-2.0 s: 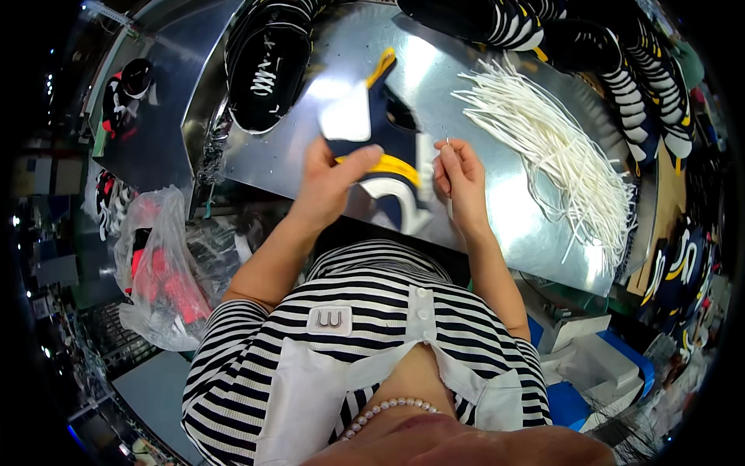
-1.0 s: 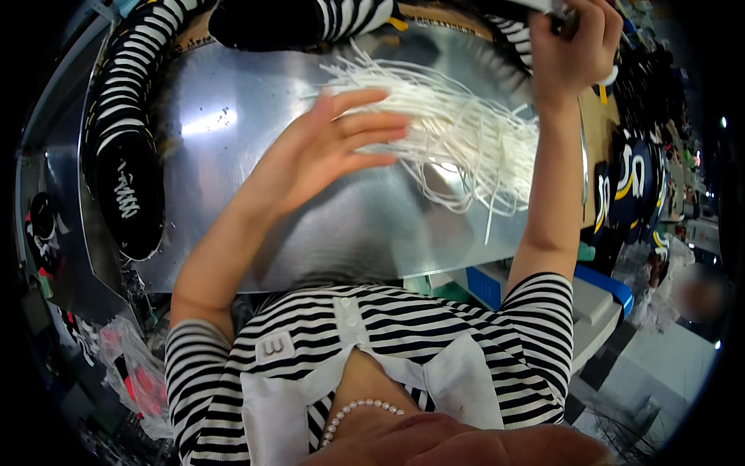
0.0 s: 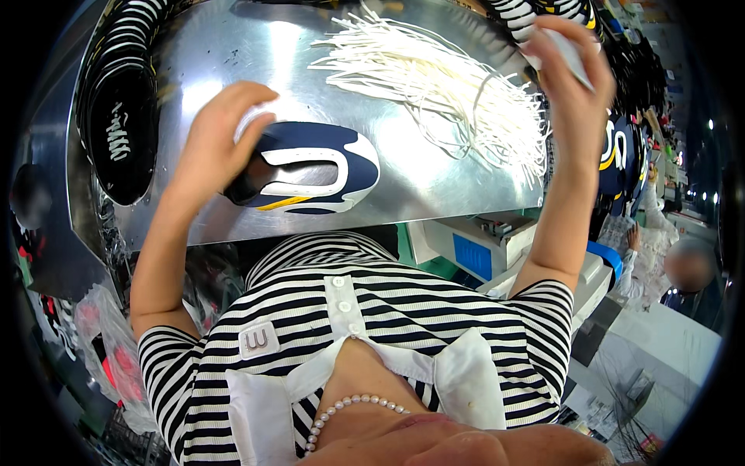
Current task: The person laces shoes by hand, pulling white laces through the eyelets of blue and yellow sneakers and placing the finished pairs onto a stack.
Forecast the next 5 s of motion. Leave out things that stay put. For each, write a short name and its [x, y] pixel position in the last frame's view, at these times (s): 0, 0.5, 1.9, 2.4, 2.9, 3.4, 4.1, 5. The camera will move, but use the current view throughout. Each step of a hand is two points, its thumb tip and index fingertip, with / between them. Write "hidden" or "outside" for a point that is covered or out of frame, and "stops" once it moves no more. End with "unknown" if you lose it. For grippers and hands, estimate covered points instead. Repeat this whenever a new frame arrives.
navy and yellow shoe upper: [300, 169] [291, 164] [290, 137] [283, 147] [292, 126] [287, 109] [297, 149] [300, 152]
white shoelace: [518, 61] [325, 239] [345, 181] [330, 189] [322, 175] [317, 166] [354, 183] [353, 136]
small lacing awl: hidden hidden [357, 154] [377, 121] [394, 94] [345, 146] hidden [360, 174]
left hand: [268, 120]/[270, 99] [285, 185]/[285, 160] [323, 147]/[322, 145] [320, 158]/[318, 149] [301, 134]/[302, 131] [305, 148]/[303, 131] [305, 166]/[299, 149] [336, 156]/[322, 152]
right hand: [539, 40]/[539, 23] [366, 151]/[361, 150] [349, 158]/[351, 152] [332, 144]/[340, 129] [368, 98]/[377, 90] [325, 150]/[316, 157] [380, 225]/[377, 219] [358, 172]/[359, 168]

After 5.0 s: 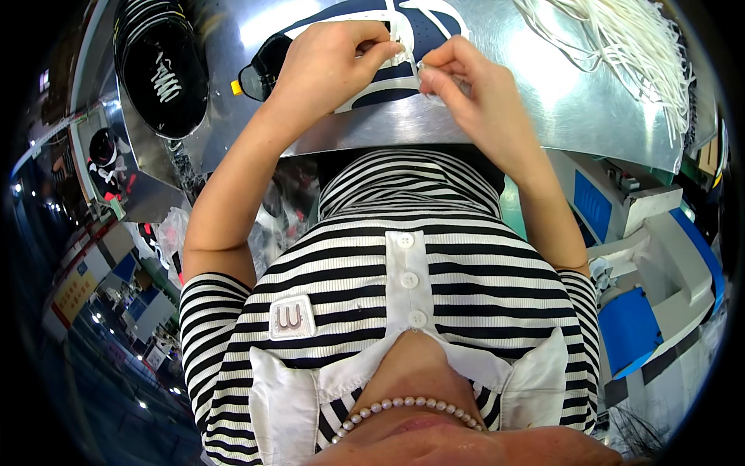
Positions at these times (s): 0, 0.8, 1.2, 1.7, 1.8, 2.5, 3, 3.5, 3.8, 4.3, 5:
navy and yellow shoe upper: [367, 52] [341, 52] [348, 45] [356, 47] [359, 47] [399, 37] [407, 28] [402, 34] [387, 50] [380, 39] [381, 40]
white shoelace: [419, 23] [412, 66] [405, 114] [405, 104] [406, 103] [294, 30] [314, 16] [437, 47] [434, 53] [432, 74] [429, 76]
small lacing awl: [433, 72] [470, 103] [483, 16] [479, 26] [478, 29] [531, 30] [529, 36] [479, 23] [465, 26] [459, 48] hidden
left hand: [398, 50]/[381, 48] [356, 81]/[365, 67] [392, 66]/[389, 72] [357, 44]/[365, 49] [368, 55]/[372, 49] [144, 80]/[142, 79] [191, 45]/[194, 37] [423, 16]/[420, 3] [386, 20]/[394, 50] [415, 41]/[408, 41] [395, 42]/[402, 65]
right hand: [428, 69]/[433, 65] [459, 100]/[468, 85] [423, 21]/outside [428, 28]/[457, 13] [429, 32]/[454, 19] [492, 22]/[507, 16] [492, 32]/[517, 24] [446, 28]/[440, 23] [431, 27]/[442, 13] [436, 50]/[447, 34] [441, 40]/[451, 39]

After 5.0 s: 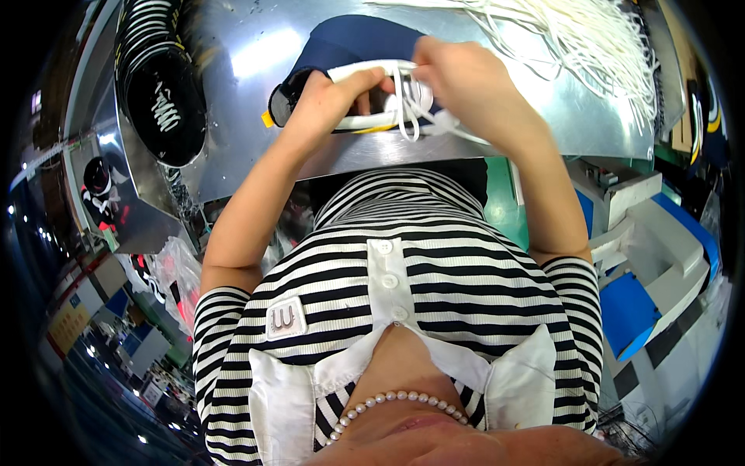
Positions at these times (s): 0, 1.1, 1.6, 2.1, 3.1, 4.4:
navy and yellow shoe upper: [367, 72] [372, 86] [369, 77] [366, 75] [367, 99] [346, 83]
white shoelace: [410, 103] [412, 93] [399, 76] [398, 72] [395, 97] hidden
left hand: [379, 74]/[386, 93] [372, 116]/[368, 112] [374, 102]/[363, 86] [386, 112]/[382, 97] [371, 134]/[369, 124] [357, 104]/[350, 72]
right hand: [418, 69]/[427, 67] [427, 37]/[422, 31] [409, 118]/[414, 105] [391, 99]/[401, 94] outside [365, 87]/[369, 69]

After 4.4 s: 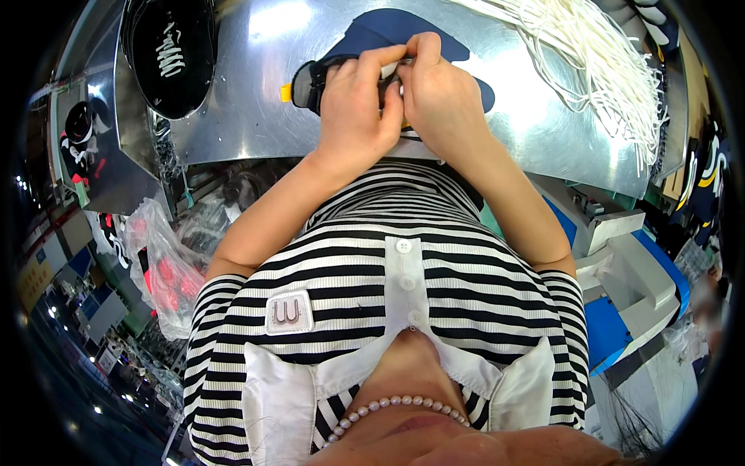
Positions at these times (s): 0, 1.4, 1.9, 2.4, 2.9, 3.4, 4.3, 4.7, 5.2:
navy and yellow shoe upper: [390, 64] [421, 33] [400, 47] [397, 49] [400, 52] [395, 54] [412, 68] [397, 75] [393, 78]
white shoelace: hidden [467, 54] [445, 58] [436, 53] [442, 59] [426, 78] [463, 82] [431, 80] [434, 88]
small lacing awl: hidden [483, 93] [478, 72] [478, 71] [455, 98] hidden hidden [459, 45] [471, 79]
left hand: [395, 88]/[398, 54] [438, 87]/[450, 72] [407, 64]/[407, 52] [421, 78]/[406, 56] [422, 84]/[412, 66] [404, 92]/[407, 86] [415, 105]/[426, 90] [419, 61]/[396, 32] [413, 74]/[397, 39]
right hand: [406, 73]/[415, 56] [454, 86]/[450, 80] [452, 70]/[449, 66] [455, 57]/[468, 43] [445, 94]/[455, 90] [494, 113]/[506, 100] unknown

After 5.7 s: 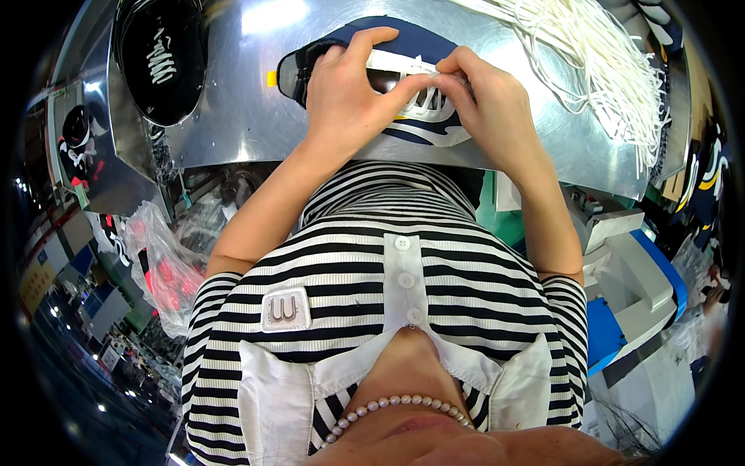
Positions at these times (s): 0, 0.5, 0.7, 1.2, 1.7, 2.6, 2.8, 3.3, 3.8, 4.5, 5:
navy and yellow shoe upper: [384, 79] [389, 89] [387, 85] [401, 59] [445, 97] [412, 49] [407, 65] [403, 99] [408, 68] [417, 92] [397, 117]
white shoelace: [425, 93] [424, 93] [424, 92] [422, 77] [422, 77] [429, 63] [426, 63] [422, 58] [431, 58] [455, 90] [455, 101]
small lacing awl: [459, 79] [465, 86] [455, 78] [477, 54] [461, 53] [434, 115] [489, 128] [449, 85] [445, 108] hidden hidden
left hand: [411, 79]/[386, 39] [410, 79]/[389, 40] [407, 79]/[396, 44] [400, 56]/[392, 23] [411, 68]/[399, 12] [400, 42]/[392, 10] [372, 85]/[370, 44] [397, 89]/[391, 65] [405, 88]/[397, 67] [422, 121]/[432, 104] [349, 149]/[336, 117]
right hand: [436, 78]/[447, 75] [440, 83]/[450, 76] [435, 79]/[446, 66] [456, 63]/[462, 50] [443, 52]/[449, 39] [409, 119]/[406, 102] [453, 124]/[447, 111] [417, 76]/[419, 75] [434, 105]/[443, 103] [503, 76]/[495, 68] [501, 58]/[492, 51]

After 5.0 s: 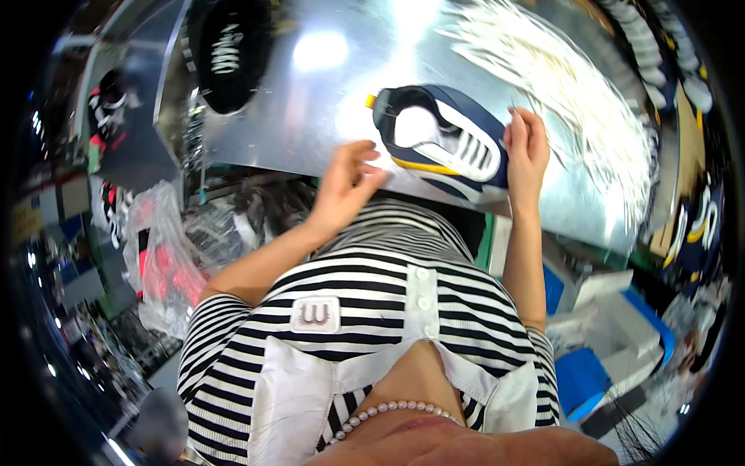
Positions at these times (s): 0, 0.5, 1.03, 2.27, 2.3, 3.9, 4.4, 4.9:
navy and yellow shoe upper: [442, 137] [246, 82] [241, 60] [116, 87] [118, 90] [138, 88] stops
white shoelace: [471, 151] [347, 89] [239, 57] [118, 82] [119, 84] [143, 89] stops
small lacing awl: hidden hidden [451, 81] [451, 81] [451, 81] [479, 77] hidden hidden
short stack of shoe uppers: hidden outside outside outside outside outside outside [377, 1]
white shoelace: hidden hidden hidden hidden hidden hidden [503, 8] outside
left hand: [378, 177]/[372, 148] [317, 82]/[293, 64] outside outside [123, 3]/[126, 2] outside outside [421, 26]/[410, 7]
right hand: [514, 119]/[507, 113] [445, 93]/[449, 84] outside unknown

